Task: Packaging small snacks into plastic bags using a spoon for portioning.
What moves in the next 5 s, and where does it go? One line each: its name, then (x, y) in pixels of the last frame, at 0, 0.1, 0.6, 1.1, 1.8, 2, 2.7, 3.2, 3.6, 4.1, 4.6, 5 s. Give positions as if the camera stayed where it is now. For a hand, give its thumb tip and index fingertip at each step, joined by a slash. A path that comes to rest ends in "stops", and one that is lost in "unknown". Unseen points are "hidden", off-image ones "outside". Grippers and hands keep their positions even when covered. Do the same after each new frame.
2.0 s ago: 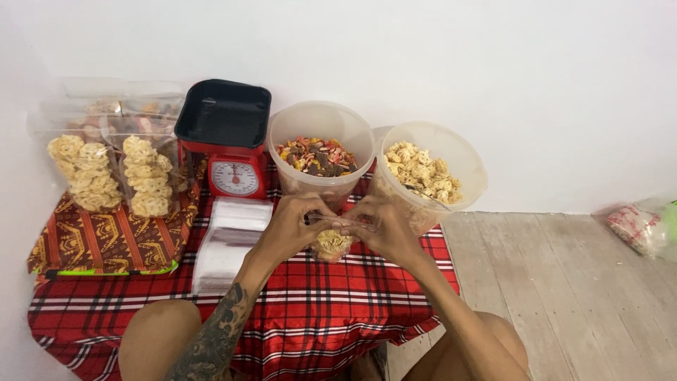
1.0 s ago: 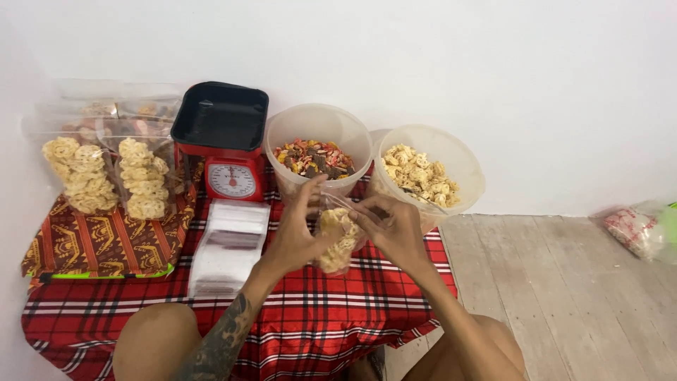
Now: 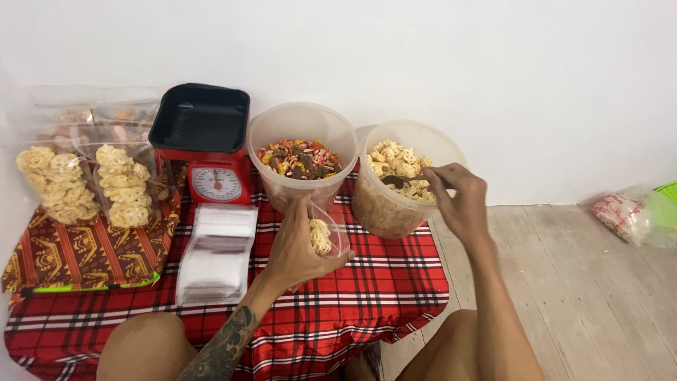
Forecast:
clear plastic snack pouch, partly filled: (325, 235) (326, 236) (327, 233) (327, 233) (328, 233) (329, 232) (323, 234) (323, 232) (324, 232) (321, 230) (314, 221) (310, 228)
metal spoon: (416, 180) (416, 178) (411, 164) (420, 163) (435, 174) (426, 179) (378, 204) (382, 198) (418, 178) (416, 189) stops
round pale yellow cracker: hidden hidden hidden (377, 164) (392, 173) (379, 182) (323, 224) (322, 224) (322, 224) (320, 223) (314, 206) (312, 214)
left hand: (351, 257)/(319, 192) (353, 259)/(322, 194) (352, 254)/(322, 189) (350, 255)/(322, 189) (351, 254)/(324, 188) (353, 256)/(326, 189) (349, 255)/(322, 191) (349, 251)/(319, 187) (353, 252)/(312, 195) (356, 259)/(308, 196) (313, 253)/(286, 186) (303, 249)/(292, 194)
right hand: (426, 172)/(423, 172) (434, 164)/(428, 168) (447, 152)/(435, 156) (453, 152)/(442, 155) (476, 163)/(466, 166) (468, 163)/(458, 168) (403, 193)/(393, 193) (426, 191)/(414, 192) (439, 172)/(434, 172) (336, 261)/(344, 232) (348, 212)/(339, 210) (344, 223)/(337, 222)

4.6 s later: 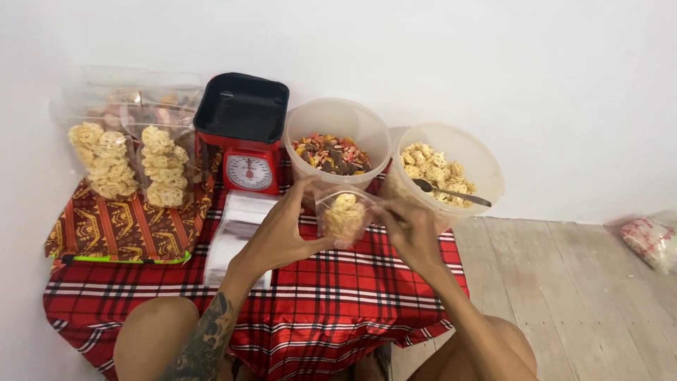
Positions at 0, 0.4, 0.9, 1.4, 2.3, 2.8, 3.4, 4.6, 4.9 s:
clear plastic snack pouch, partly filled: (344, 217) (338, 224) (340, 232) (342, 234) (348, 222) (351, 224) (354, 225) (345, 228) (352, 229)
round pale yellow cracker: (345, 202) (342, 210) (343, 214) (347, 218) hidden hidden hidden (348, 215) (355, 216)
left hand: (342, 248)/(320, 180) (332, 243)/(325, 189) (346, 230)/(349, 202) (344, 226)/(347, 214) (374, 246)/(339, 185) (372, 248)/(338, 186) (377, 250)/(344, 187) (360, 244)/(351, 198) (351, 247)/(344, 195)
right hand: (377, 211)/(369, 209) (371, 222)/(365, 221) (360, 233)/(356, 207) (361, 228)/(362, 217) (357, 245)/(356, 218) (348, 254)/(346, 213) (350, 256)/(357, 217) (374, 224)/(367, 202) (380, 216)/(374, 208)

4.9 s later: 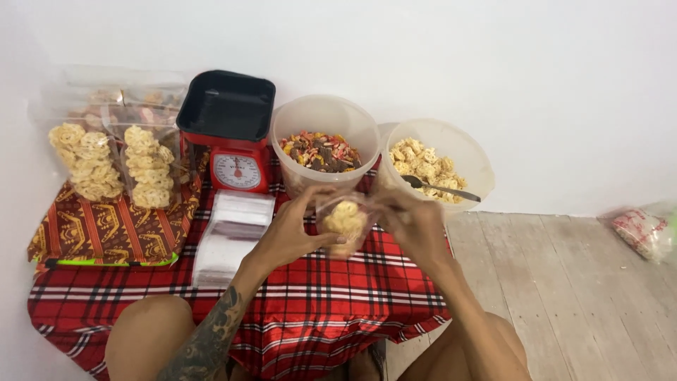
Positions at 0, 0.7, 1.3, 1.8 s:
round pale yellow cracker: (346, 211) (349, 206) (352, 197) (340, 211)
left hand: (342, 242)/(334, 190) (332, 224)/(334, 192) (357, 233)/(320, 171) (361, 235)/(332, 181)
right hand: (371, 210)/(365, 202) (380, 207)/(370, 202) (377, 206)/(379, 200) (441, 192)/(464, 177)

